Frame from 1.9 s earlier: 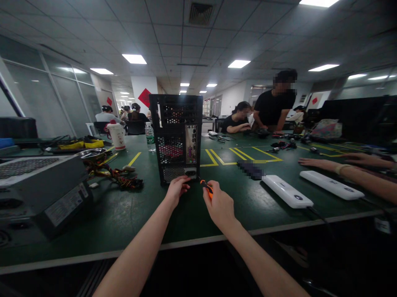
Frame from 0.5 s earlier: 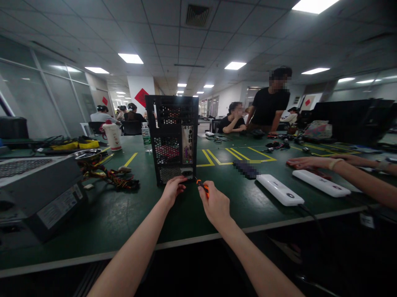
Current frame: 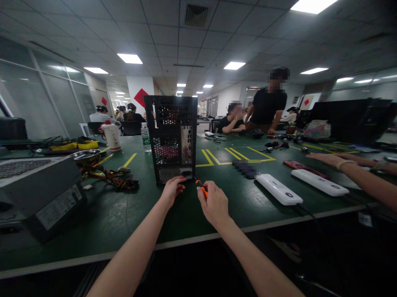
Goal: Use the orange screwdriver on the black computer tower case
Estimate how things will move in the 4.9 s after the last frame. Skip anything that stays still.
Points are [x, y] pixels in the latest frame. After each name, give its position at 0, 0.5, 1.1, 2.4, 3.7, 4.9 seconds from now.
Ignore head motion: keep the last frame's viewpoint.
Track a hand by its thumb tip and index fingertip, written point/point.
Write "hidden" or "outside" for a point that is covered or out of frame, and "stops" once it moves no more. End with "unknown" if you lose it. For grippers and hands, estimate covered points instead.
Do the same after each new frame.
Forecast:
right hand: [201, 189]/[203, 188] [203, 191]/[201, 186] [199, 190]/[197, 185] [199, 195]/[193, 190] [199, 194]/[196, 189] [197, 193]/[198, 185]

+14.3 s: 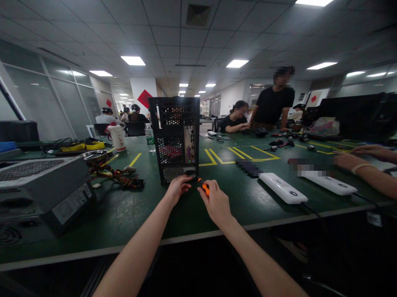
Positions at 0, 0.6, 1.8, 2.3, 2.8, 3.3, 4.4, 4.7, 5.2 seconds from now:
orange and black screwdriver: [203, 185] [202, 186] [196, 191] [191, 188] [189, 190] [191, 188] [193, 186] [191, 188] [192, 184]
right hand: [201, 189]/[204, 185] [199, 191]/[200, 185] [195, 194]/[194, 190] [189, 192]/[191, 189] [190, 194]/[188, 189] [191, 193]/[191, 186] [193, 191]/[193, 189] [190, 194]/[191, 186] [195, 190]/[193, 187]

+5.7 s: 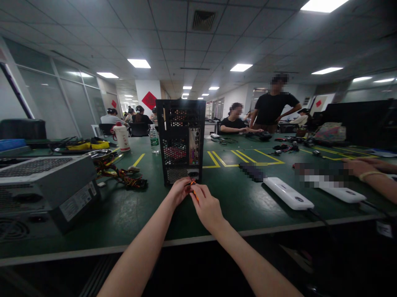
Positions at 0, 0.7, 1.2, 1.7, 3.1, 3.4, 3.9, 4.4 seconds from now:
right hand: [194, 195]/[191, 188] [197, 193]/[193, 188] [199, 194]/[195, 187] [199, 191]/[203, 187] [196, 193]/[195, 188] [196, 194]/[195, 190] [195, 196]/[191, 189] [195, 198]/[190, 192]

